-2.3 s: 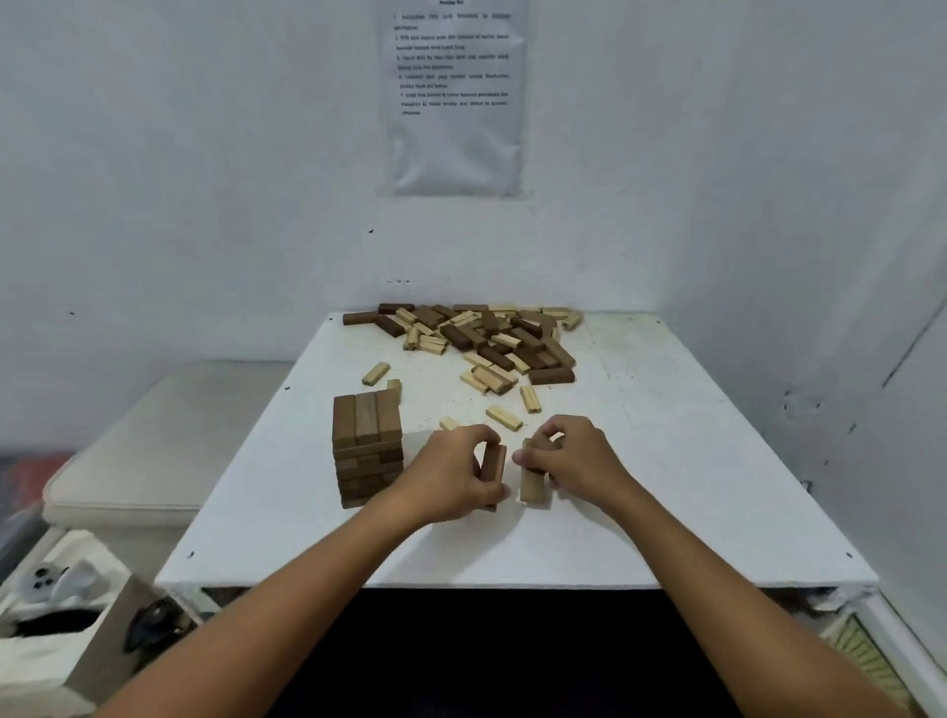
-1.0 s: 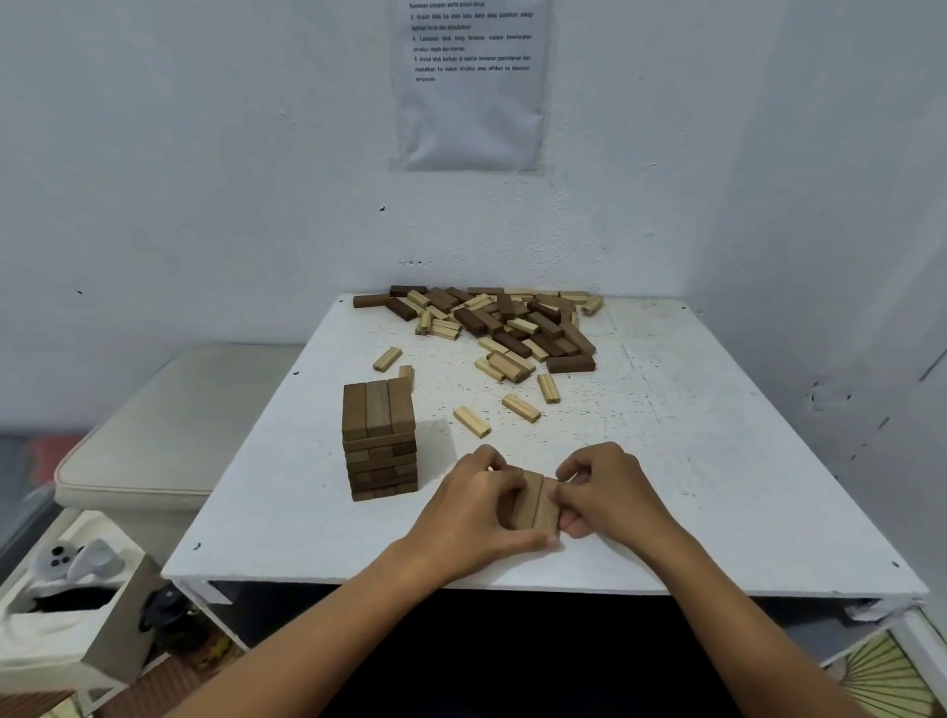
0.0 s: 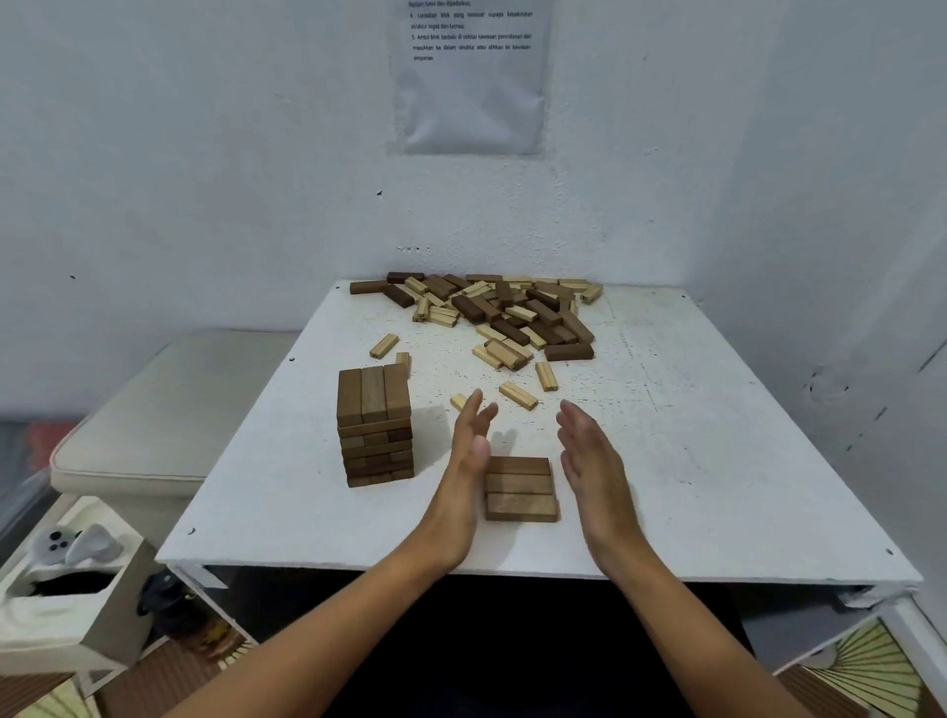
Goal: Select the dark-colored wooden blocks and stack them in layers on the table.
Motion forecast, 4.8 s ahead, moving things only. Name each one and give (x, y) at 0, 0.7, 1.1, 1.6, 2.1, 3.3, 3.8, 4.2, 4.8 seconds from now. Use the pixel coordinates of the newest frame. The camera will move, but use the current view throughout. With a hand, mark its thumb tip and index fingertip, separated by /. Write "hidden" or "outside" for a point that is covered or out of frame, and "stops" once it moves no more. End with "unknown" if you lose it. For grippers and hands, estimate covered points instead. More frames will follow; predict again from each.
set of three brown wooden blocks: (521, 489) (521, 490) (521, 488) (522, 489) (528, 499) (386, 359) (375, 376) stops
left hand: (497, 434)/(491, 386) (492, 423)/(493, 395) (516, 516)/(514, 448) (519, 517)/(510, 452) (523, 531)/(515, 469) (371, 391)/(371, 342) (361, 399)/(361, 356) (360, 404)/(363, 359) (359, 407)/(362, 359)
right hand: (570, 405)/(557, 391) (579, 420)/(553, 392) (546, 496)/(529, 448) (531, 519)/(521, 454) (540, 534)/(528, 471) (397, 393)/(393, 340) (386, 400)/(375, 353) stops

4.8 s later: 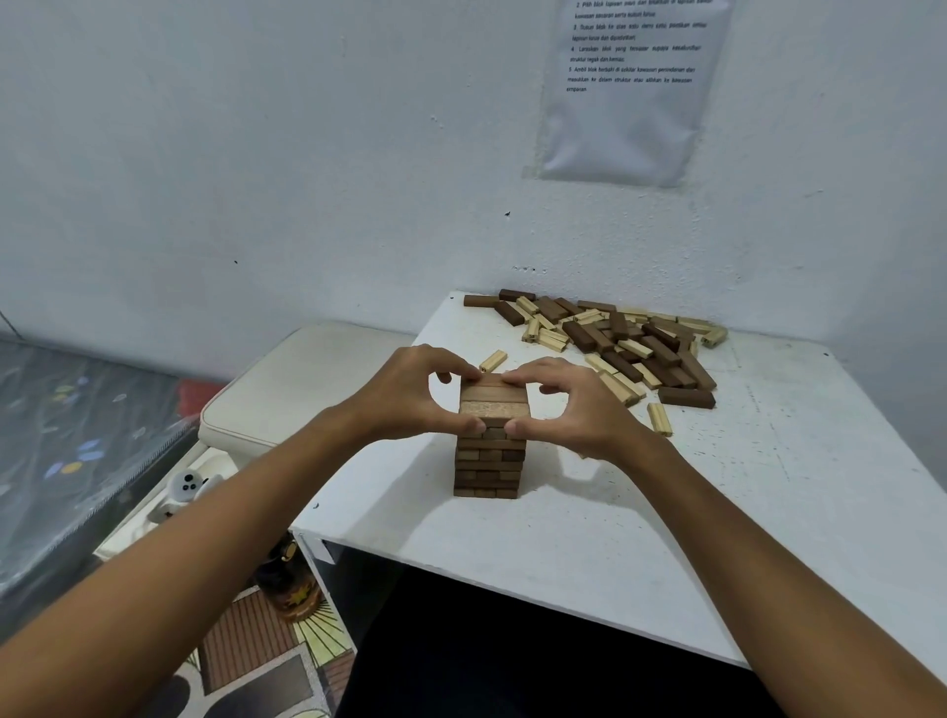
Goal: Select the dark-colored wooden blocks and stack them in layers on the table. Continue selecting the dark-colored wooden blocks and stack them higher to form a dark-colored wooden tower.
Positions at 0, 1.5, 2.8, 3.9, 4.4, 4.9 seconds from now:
set of three dark and medium brown wooden blocks: hidden hidden (579, 337) (569, 285) (658, 376) (623, 528)
left hand: (485, 423)/(485, 375) (545, 313)/(539, 324) (560, 343)/(572, 335) (545, 284)/(562, 256) (656, 368)/(658, 351) (617, 520)/(595, 500)
right hand: (506, 426)/(497, 377) (608, 372)/(606, 357) (623, 323)/(616, 305) (608, 305)/(612, 270) (665, 364)/(671, 360) (626, 518)/(644, 506)

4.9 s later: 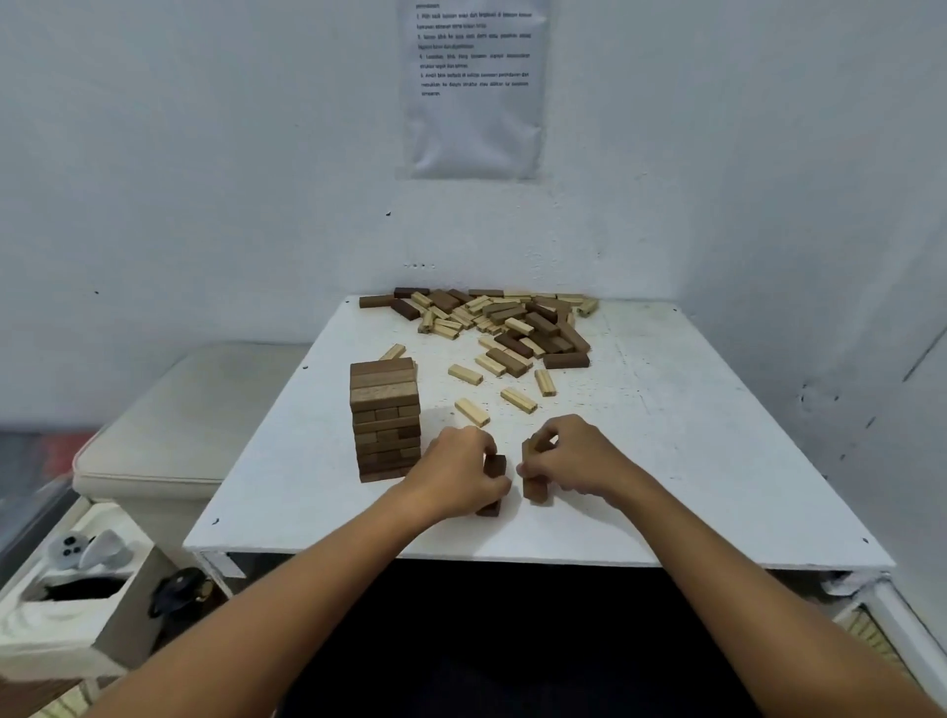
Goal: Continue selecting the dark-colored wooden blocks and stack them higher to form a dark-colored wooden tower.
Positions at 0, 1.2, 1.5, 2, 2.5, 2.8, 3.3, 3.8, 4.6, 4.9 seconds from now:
left hand: (509, 471)/(491, 459) (527, 516)/(524, 439) (533, 515)/(535, 429) (517, 522)/(522, 441) (515, 522)/(512, 442) (520, 524)/(515, 439) (491, 428)/(488, 395) (533, 505)/(511, 411) (521, 527)/(506, 424) (522, 529)/(509, 429)
right hand: (516, 467)/(531, 455) (543, 466)/(541, 425) (544, 512)/(534, 440) (525, 522)/(519, 445) (522, 529)/(518, 449) (519, 527)/(516, 450) (566, 411)/(550, 396) (528, 455)/(541, 400) (518, 533)/(523, 426) (517, 527)/(522, 431)

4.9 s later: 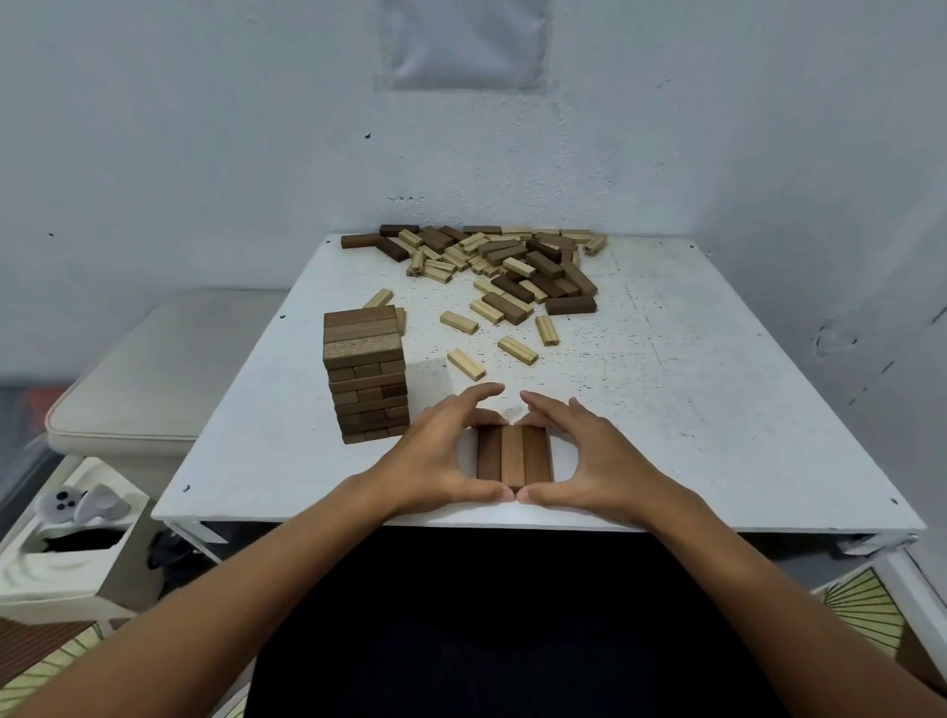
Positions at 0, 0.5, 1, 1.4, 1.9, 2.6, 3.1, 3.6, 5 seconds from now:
set of three dark and medium brown wooden blocks: (513, 457) (528, 393) (396, 305) (351, 305) (361, 318) (364, 318) (365, 321) (367, 322) (369, 341)
left hand: (521, 494)/(507, 384) (527, 438)/(517, 325) (403, 342)/(388, 241) (356, 335)/(340, 256) (357, 343)/(348, 271) (358, 339)/(349, 266) (358, 342)/(348, 265) (357, 343)/(349, 266) (340, 228)/(346, 229)
right hand: (514, 491)/(520, 386) (532, 441)/(527, 324) (406, 345)/(390, 242) (356, 337)/(341, 256) (365, 345)/(350, 268) (365, 343)/(351, 270) (366, 347)/(351, 270) (366, 346)/(351, 269) (435, 235)/(427, 223)

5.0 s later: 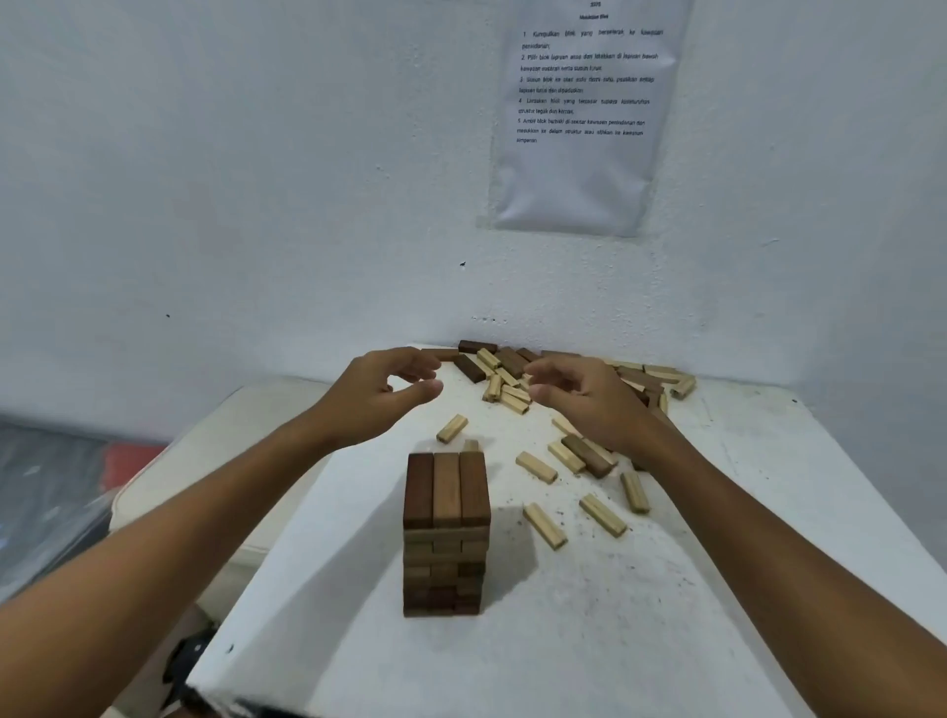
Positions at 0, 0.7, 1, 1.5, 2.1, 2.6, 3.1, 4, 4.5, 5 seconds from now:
set of dark brown wooden blocks: (478, 346) (474, 342) (463, 340) (466, 346) (461, 350) (502, 351) (620, 514) (667, 633) (629, 676) (608, 671)
brown wooden block: (441, 354) (447, 350) (440, 355) (437, 361) (423, 375) (428, 319) (558, 422) (569, 643) (595, 668) (589, 633)
left hand: (441, 377)/(442, 369) (438, 360)/(450, 352) (433, 360)/(435, 361) (435, 363)/(436, 358) (421, 375)/(421, 370) (422, 326)/(429, 320) (559, 451)/(573, 375) (621, 671)/(578, 580) outside/(615, 625) outside/(608, 621)
right hand: (530, 386)/(522, 369) (457, 363)/(471, 353) (456, 343)/(462, 342) (465, 346)/(467, 344) (456, 356)/(457, 351) (476, 343)/(502, 339) (568, 498)/(629, 492) (674, 605)/(696, 617) (658, 655)/(659, 623) (608, 671)/(651, 676)

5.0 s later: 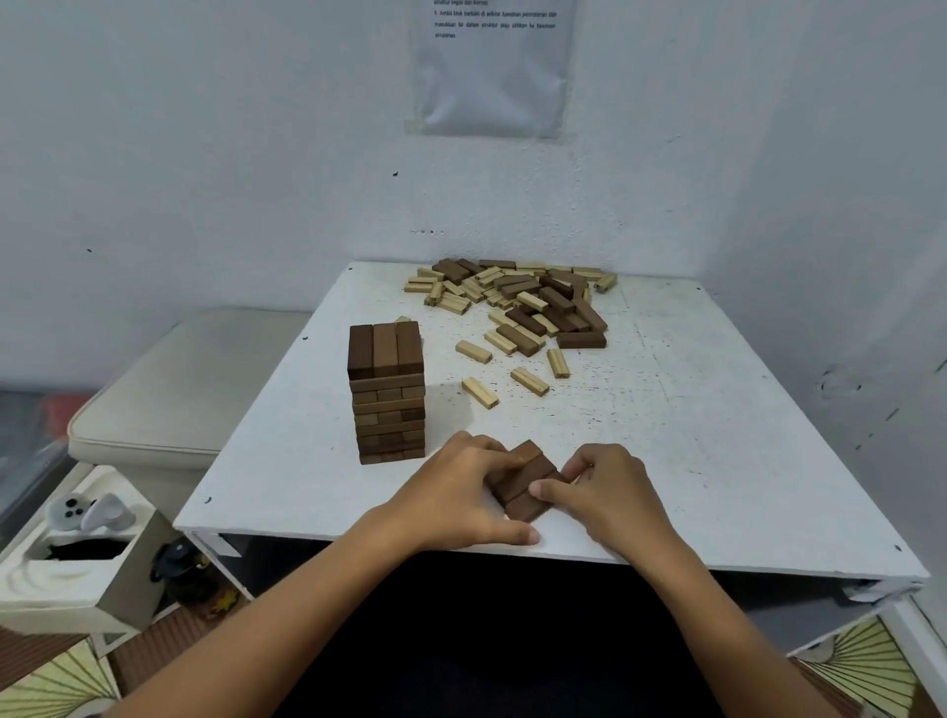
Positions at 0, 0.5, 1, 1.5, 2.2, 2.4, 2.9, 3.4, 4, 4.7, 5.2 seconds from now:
set of dark brown wooden blocks: (527, 481) (523, 484) (524, 483) (524, 484) (524, 485) (524, 485) (526, 486) (527, 487) (527, 487) (516, 367) (393, 313)
brown wooden block: (513, 460) (523, 461) (524, 460) (522, 462) (522, 462) (523, 462) (525, 463) (526, 464) (526, 464) (512, 342) (389, 291)
left hand: (541, 525)/(529, 452) (515, 513)/(527, 428) (496, 414)/(504, 385) (493, 421)/(496, 381) (512, 511)/(516, 437) (514, 509)/(514, 439) (514, 509)/(514, 442) (517, 513)/(514, 443) (516, 509)/(513, 445) (503, 405)/(499, 335) (382, 342)/(377, 292)
right hand: (529, 483)/(562, 485) (540, 467)/(548, 447) (586, 411)/(552, 395) (582, 420)/(544, 396) (533, 527)/(526, 447) (533, 524)/(525, 446) (535, 522)/(531, 452) (538, 519)/(531, 449) (536, 520)/(531, 452) (532, 406)/(520, 336) (409, 338)/(403, 284)

